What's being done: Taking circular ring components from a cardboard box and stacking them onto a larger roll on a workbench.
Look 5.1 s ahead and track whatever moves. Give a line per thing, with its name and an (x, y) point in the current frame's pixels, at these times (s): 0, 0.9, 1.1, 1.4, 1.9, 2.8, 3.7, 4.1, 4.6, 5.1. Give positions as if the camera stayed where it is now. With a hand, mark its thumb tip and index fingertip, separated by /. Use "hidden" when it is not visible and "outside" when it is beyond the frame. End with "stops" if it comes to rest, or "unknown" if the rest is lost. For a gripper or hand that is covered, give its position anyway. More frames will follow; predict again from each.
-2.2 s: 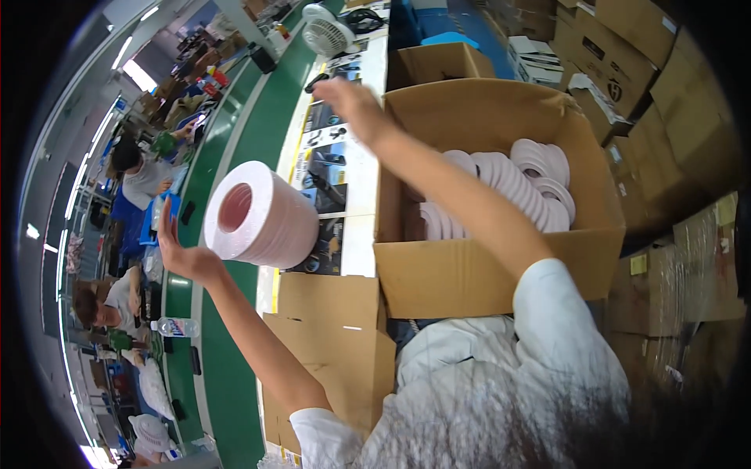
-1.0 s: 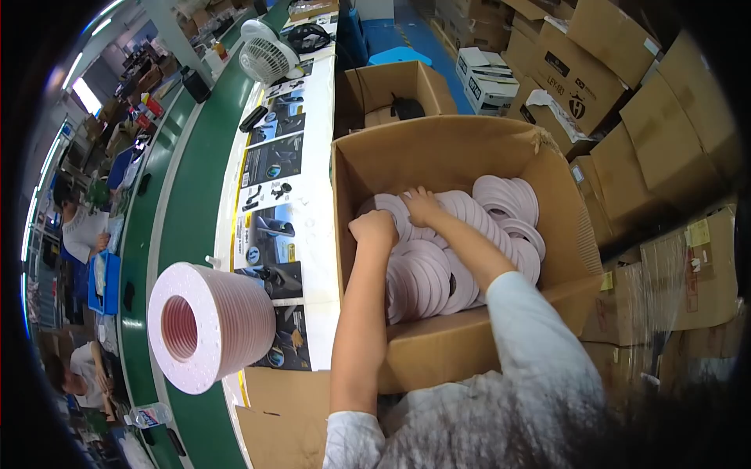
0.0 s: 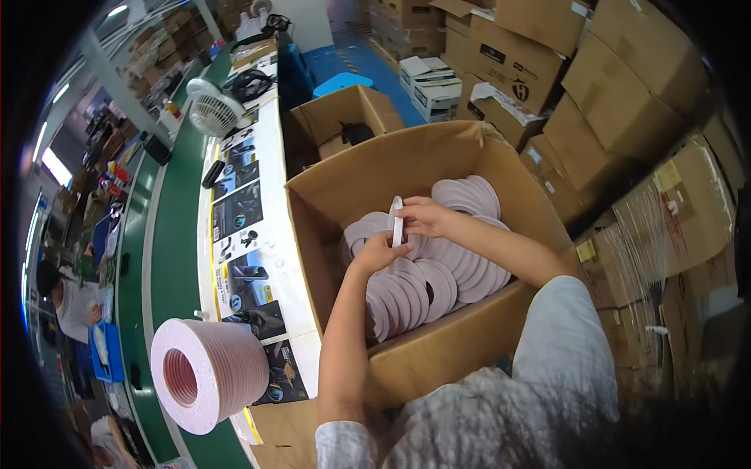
pale pink flat ring: (399, 220) (434, 208) (425, 147) (420, 178) (451, 199) (258, 169) (170, 372) (178, 374) stops
pale pink flat ring: (393, 223) (378, 234) (376, 233) (369, 241) (368, 231) (381, 228) hidden hidden (396, 222) (390, 201)
left hand: (411, 246)/(403, 244) (362, 220)/(376, 226) (363, 219)/(375, 223) (368, 220)/(376, 230) (378, 226)/(383, 240) (385, 234)/(387, 239) (400, 237)/(396, 242) (393, 231)/(388, 229) (363, 211)/(375, 210) (351, 216)/(360, 218)
right hand: (396, 212)/(395, 209) (441, 200)/(437, 196) (447, 177)/(439, 166) (447, 212)/(441, 210) (474, 202)/(466, 200) (310, 113)/(296, 99) (152, 307)/(150, 303) (238, 223)/(227, 218) (422, 210)/(424, 200) (401, 202)/(398, 199)

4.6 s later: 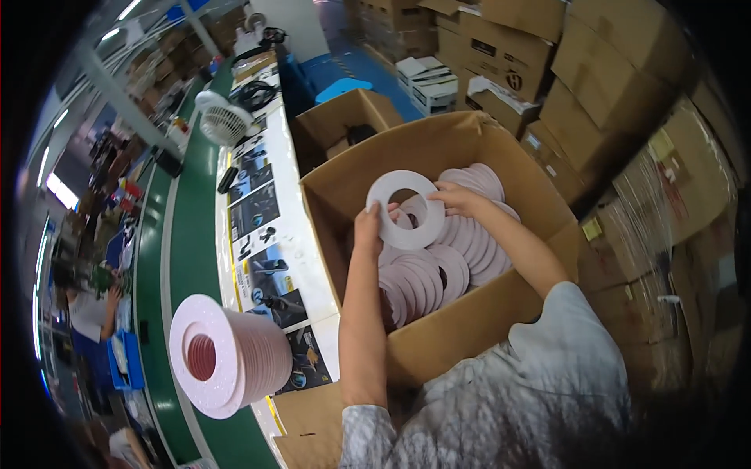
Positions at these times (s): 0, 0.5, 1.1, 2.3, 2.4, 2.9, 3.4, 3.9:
pale pink flat ring: (406, 210) (400, 190) (416, 204) (184, 342) (191, 325) (199, 344) (203, 359) (198, 363)
left hand: (375, 202)/(386, 201) (363, 208)/(372, 210) (364, 203)/(371, 204) (378, 203)/(373, 198) (390, 196)/(375, 185) (396, 209)/(377, 191) (391, 212)/(372, 197) (390, 233)/(385, 218)
right hand: (429, 197)/(431, 189) (409, 190)/(407, 187) (445, 199)/(445, 195) (162, 284)/(169, 284) (168, 290)/(174, 287) (197, 319)/(183, 291) (199, 327)/(182, 307) (271, 228)/(265, 215)

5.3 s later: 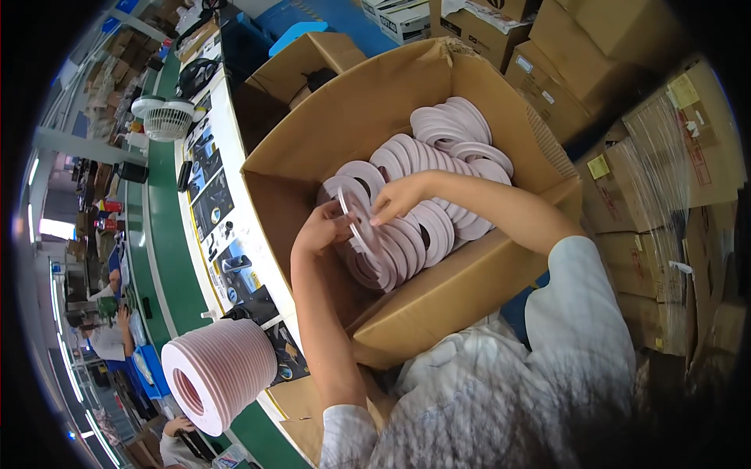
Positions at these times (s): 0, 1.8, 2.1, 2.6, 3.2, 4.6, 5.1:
pale pink flat ring: (365, 227) (379, 142) (394, 146) (403, 149) (372, 93) (401, 140) (189, 217)
pale pink flat ring: (353, 223) (342, 198) (345, 196) (348, 193) (341, 194) (332, 185) (343, 177)
left hand: (355, 219)/(355, 219) (340, 197)/(344, 192) (342, 195)/(346, 190) (343, 193)/(347, 188) (341, 198)/(342, 192) (329, 191)/(320, 175) (342, 187)/(333, 175)
right hand: (376, 225)/(379, 220) (408, 104)/(386, 109) (401, 129)/(391, 117) (410, 126)/(393, 108) (406, 98)/(392, 87) (439, 135)/(426, 128) (231, 152)/(219, 141)

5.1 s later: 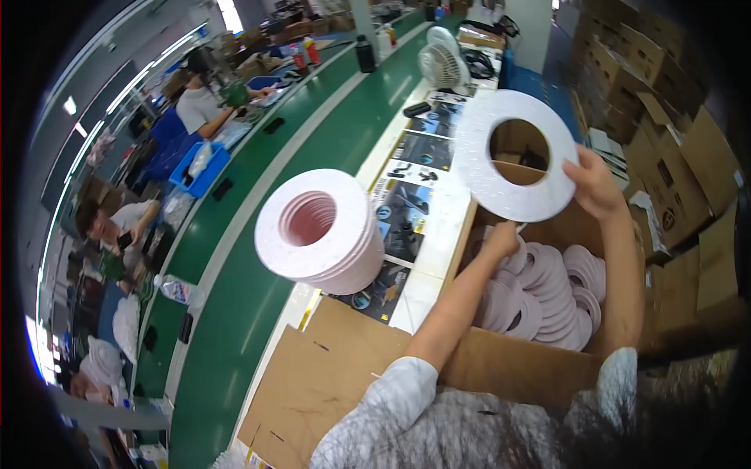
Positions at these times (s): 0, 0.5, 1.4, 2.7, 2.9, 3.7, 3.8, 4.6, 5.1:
pale pink flat ring: (516, 155) (300, 209) (311, 210) stops
pale pink flat ring: (516, 234) (523, 238) (534, 245) (597, 234) (584, 266) (571, 248) (568, 255) (556, 234) (363, 132)
left hand: (510, 239)/(511, 227) (535, 235)/(538, 219) (524, 233)/(528, 229) (538, 238)/(535, 244) (529, 247)/(525, 246) (526, 252)/(526, 218) (537, 254)/(536, 215) (541, 231)/(529, 199) (539, 223)/(522, 196)
right hand: (564, 165)/(549, 147) (335, 168)/(328, 156) (568, 217)/(569, 209) (595, 254)/(597, 252) (581, 268)/(582, 263) (585, 269)/(584, 258) (582, 273)/(579, 261) (578, 226)/(590, 202) (409, 121)/(436, 125)

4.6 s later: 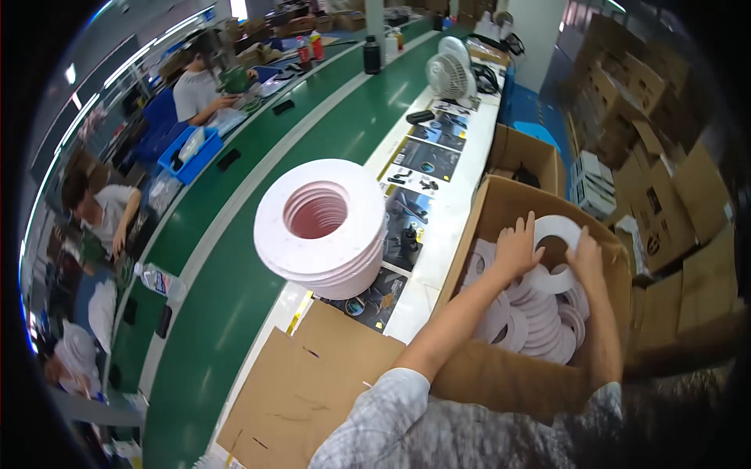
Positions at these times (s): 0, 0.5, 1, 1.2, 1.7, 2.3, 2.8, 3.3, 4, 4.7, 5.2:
pale pink flat ring: (552, 253) (386, 135) (309, 219) (315, 218) (336, 211) stops
pale pink flat ring: hidden hidden hidden hidden hidden hidden (502, 283) (530, 281) (548, 271) (561, 266) (586, 248)
pale pink flat ring: hidden hidden hidden hidden hidden hidden (496, 283) (521, 279) (503, 267) (504, 270) (510, 254)
left hand: (535, 249)/(526, 217) (534, 241)/(519, 214) (530, 252)/(525, 227) (518, 252)/(515, 229) (473, 279)/(473, 278) (497, 269)/(495, 265) (503, 233)/(501, 223) (535, 286)/(525, 282) (506, 253)/(504, 265) (503, 252)/(502, 265) (514, 249)/(502, 255)
right hand: (570, 247)/(584, 225) (425, 130)/(449, 137) (326, 189)/(346, 175) (335, 185)/(355, 160) (521, 314)/(508, 294) (463, 314)/(458, 309) (505, 304)/(504, 291) (537, 270)/(530, 271) (570, 258)/(557, 259) (573, 269)/(569, 270) (591, 275)/(592, 266)

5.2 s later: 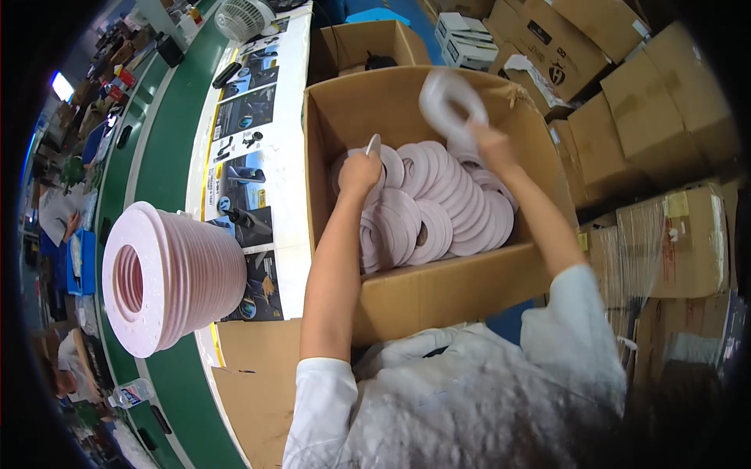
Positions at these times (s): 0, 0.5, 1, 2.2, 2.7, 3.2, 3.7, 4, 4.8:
pale pink flat ring: (453, 110) (463, 96) (462, 143) (102, 303) (122, 293) stops
pale pink flat ring: (371, 158) (358, 165) (360, 158) hidden hidden (381, 177) (393, 168) (425, 85) (458, 120)
left hand: (371, 152)/(365, 164) (359, 155)/(351, 168) (361, 154)/(354, 169) (370, 159)/(364, 160) (388, 160)/(379, 146) (382, 156)/(370, 172) (372, 141)/(372, 159) (326, 133)/(338, 133) (364, 147)/(365, 154)
right hand: (478, 135)/(473, 126) (479, 130)/(477, 122) (476, 154)/(476, 153) (115, 220)/(117, 216) (139, 209)/(141, 212) (286, 98)/(281, 103) (420, 159)/(417, 153) (440, 105)/(439, 89) (477, 136)/(475, 131)

